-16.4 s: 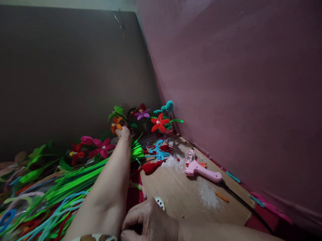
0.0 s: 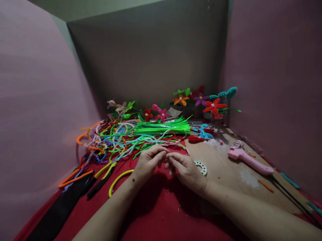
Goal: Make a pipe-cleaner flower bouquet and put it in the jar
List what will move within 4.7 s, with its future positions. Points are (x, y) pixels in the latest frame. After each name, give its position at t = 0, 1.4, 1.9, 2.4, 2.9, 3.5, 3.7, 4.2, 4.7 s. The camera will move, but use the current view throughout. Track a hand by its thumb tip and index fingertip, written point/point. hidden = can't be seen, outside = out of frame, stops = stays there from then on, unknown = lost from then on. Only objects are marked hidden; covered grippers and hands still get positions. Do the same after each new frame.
bunch of light blue pipe cleaners: hidden hidden hidden hidden hidden (162, 137) (162, 139) (160, 146) (172, 152)
left hand: (166, 152)/(169, 154) (161, 152)/(152, 163) (150, 144)/(150, 150) (143, 138)/(145, 136) (148, 140)/(147, 141) (148, 143)/(148, 146) (148, 146)/(148, 149) (150, 156)/(146, 161) (165, 166)/(160, 173)
right hand: (170, 158)/(165, 164) (171, 177)/(159, 175) (168, 167)/(166, 171) (168, 164)/(167, 169) (167, 167)/(165, 171) (168, 168)/(165, 172) (167, 168)/(165, 172) (167, 168)/(164, 172) (173, 149)/(169, 154)

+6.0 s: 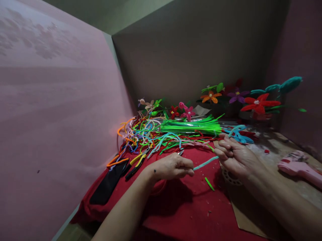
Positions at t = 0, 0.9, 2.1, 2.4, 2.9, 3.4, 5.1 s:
bunch of light blue pipe cleaners: (215, 157) (209, 158) (208, 164) (207, 163) (207, 163) (209, 159) (211, 167)
light blue pipe cleaner: hidden hidden (150, 124) (157, 118) (142, 113) (186, 151) hidden
left hand: (195, 174)/(188, 178) (154, 138)/(157, 138) (143, 129)/(144, 131) (148, 129)/(144, 133) (138, 108)/(135, 107) (194, 122)/(189, 124) (162, 141)/(160, 145)
right hand: (221, 136)/(225, 138) (214, 145)/(217, 141) (213, 146)/(211, 143) (212, 145)/(211, 143) (212, 146)/(212, 144) (213, 143)/(213, 142) (216, 143)/(213, 145)

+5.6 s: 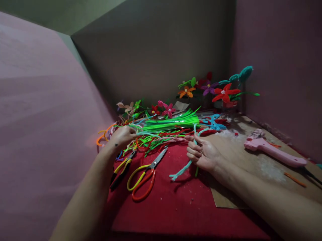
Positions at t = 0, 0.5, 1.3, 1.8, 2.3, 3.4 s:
bunch of light blue pipe cleaners: (191, 159) (189, 156) (188, 150) (188, 160) (196, 156) (192, 165)
light blue pipe cleaner: (145, 133) (148, 109) hidden hidden hidden hidden
left hand: (137, 136)/(134, 140) (143, 124)/(142, 127) (182, 161)/(181, 164) (176, 148)/(177, 140) (168, 135)/(169, 134) (122, 142)/(124, 140)
right hand: (193, 135)/(189, 138) (189, 139)/(188, 139) (184, 144)/(184, 143) (186, 141)/(183, 141) (194, 130)/(193, 130) (188, 141)/(182, 142)

